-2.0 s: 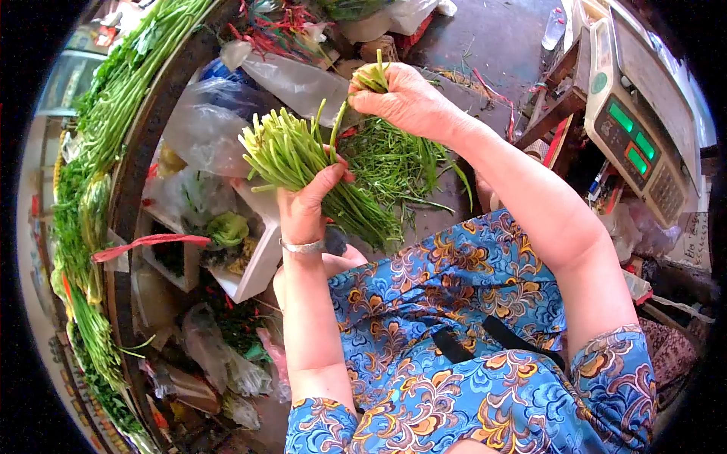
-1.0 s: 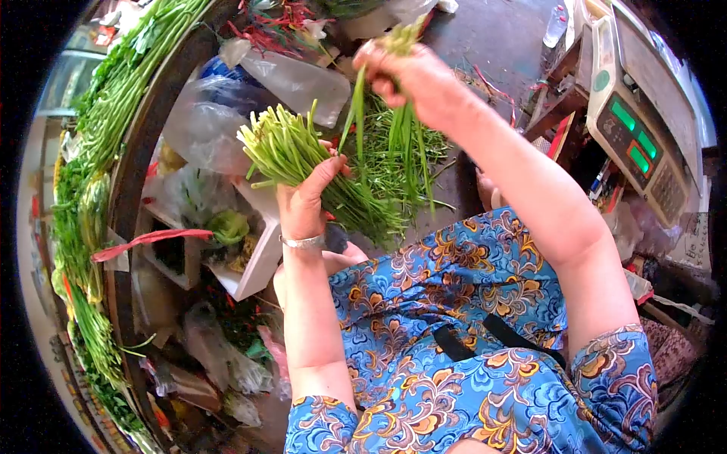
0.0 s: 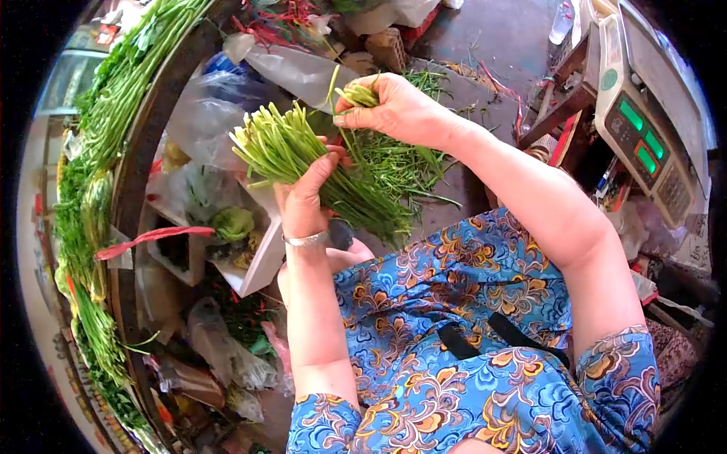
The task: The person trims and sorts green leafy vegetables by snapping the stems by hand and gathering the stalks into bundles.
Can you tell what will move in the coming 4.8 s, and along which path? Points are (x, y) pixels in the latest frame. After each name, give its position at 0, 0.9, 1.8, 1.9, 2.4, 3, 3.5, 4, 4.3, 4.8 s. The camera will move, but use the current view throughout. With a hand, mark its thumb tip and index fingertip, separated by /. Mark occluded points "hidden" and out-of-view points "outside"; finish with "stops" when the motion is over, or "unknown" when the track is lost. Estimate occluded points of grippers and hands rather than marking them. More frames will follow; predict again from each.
small bunch of green stalks: (366, 100) (395, 84) (404, 84) (399, 81) (359, 115) (384, 94) (369, 105) (368, 103) (371, 101) (395, 71)
right hand: (339, 124)/(342, 118) (357, 61)/(359, 81) (360, 69)/(363, 70) (353, 82)/(356, 83) (341, 135)/(343, 125) (354, 116)/(364, 106) (358, 128)/(363, 123) (355, 116)/(359, 112) (350, 121)/(352, 118) (371, 88)/(378, 86)

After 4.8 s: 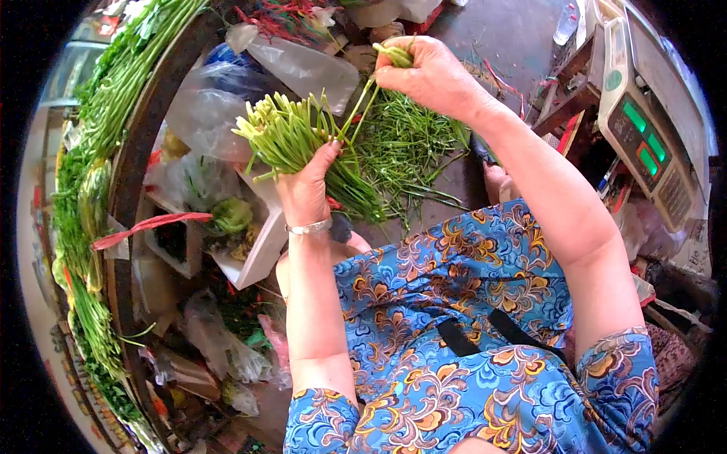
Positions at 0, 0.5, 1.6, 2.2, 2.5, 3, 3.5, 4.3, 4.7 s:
small bunch of green stalks: (402, 62) (455, 28) (392, 103) (403, 97) (418, 68) (385, 81) (394, 70) (392, 82) (414, 51)
left hand: (334, 146)/(314, 127) (319, 148)/(299, 132) (341, 146)/(337, 131) (334, 146)/(323, 135) (325, 147)/(313, 137) (330, 143)/(322, 136) (330, 148)/(318, 136) (334, 147)/(321, 135) (319, 146)/(307, 137)
right hand: (378, 78)/(385, 76) (413, 29)/(426, 33) (351, 80)/(345, 86) (355, 79)/(357, 81) (417, 16)/(399, 39) (356, 93)/(347, 85) (375, 80)/(381, 71) (380, 91)/(380, 82) (390, 63)/(396, 53)

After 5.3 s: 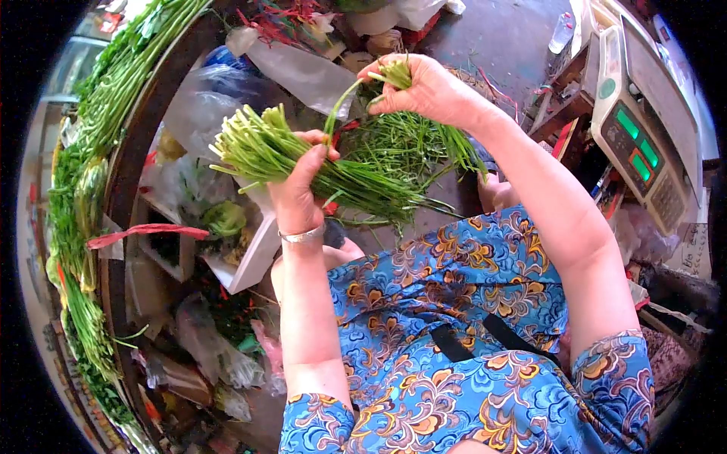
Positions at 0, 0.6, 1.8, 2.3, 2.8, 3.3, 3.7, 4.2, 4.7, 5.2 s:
large bunch of green stalks: (311, 168) (317, 161) (320, 169) stops
small bunch of green stalks: (413, 93) (400, 107) (399, 102) (401, 104) (401, 106) (405, 103) (408, 103) (409, 114) (401, 104) (403, 106)
left hand: (322, 149)/(311, 135) (349, 156)/(341, 135) (332, 154)/(327, 133) (330, 156)/(325, 132) (334, 156)/(326, 134) (339, 158)/(335, 136) (337, 158)/(330, 137) (345, 160)/(340, 137) stops
right hand: (370, 108)/(362, 83) (356, 121)/(352, 99) (362, 109)/(363, 112) (362, 118)/(352, 112) (366, 123)/(365, 125) (363, 120)/(354, 112) (368, 113)/(366, 111) (362, 109)/(353, 107) (364, 120)/(362, 117) (368, 121)/(367, 124)

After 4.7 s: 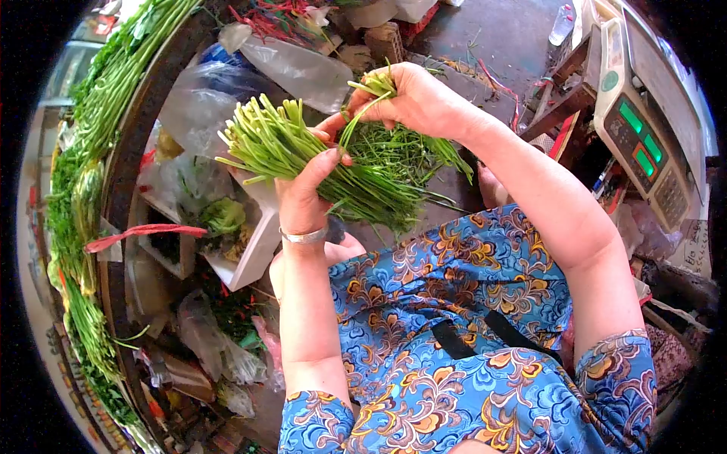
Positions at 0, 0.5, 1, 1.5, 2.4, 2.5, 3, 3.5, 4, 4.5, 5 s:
large bunch of green stalks: (318, 163) (319, 164) (322, 163) (321, 163) (305, 172) (304, 175) (307, 173) (310, 168) (317, 161) (324, 156) (306, 154)
small bunch of green stalks: (398, 98) (400, 99) (406, 100) (402, 95) (398, 102) (404, 122) (448, 107) (427, 93) (403, 97) (380, 111) (420, 86)
left hand: (336, 154)/(328, 132) (338, 158)/(333, 133) (343, 159)/(336, 135) (339, 157)/(333, 134) (311, 157)/(303, 134) (312, 160)/(304, 137) (314, 158)/(305, 136) (321, 152)/(312, 132) (333, 147)/(326, 127) (351, 154)/(340, 134) (328, 140)/(319, 130)
right hand: (359, 115)/(358, 112) (365, 116)/(363, 119) (363, 117)/(361, 113) (365, 106)/(365, 107) (389, 121)/(391, 106) (412, 147)/(391, 122) (406, 78)/(386, 83) (379, 91)/(368, 90) (361, 51)/(362, 82) (329, 123)/(327, 121) (371, 44)/(368, 53)

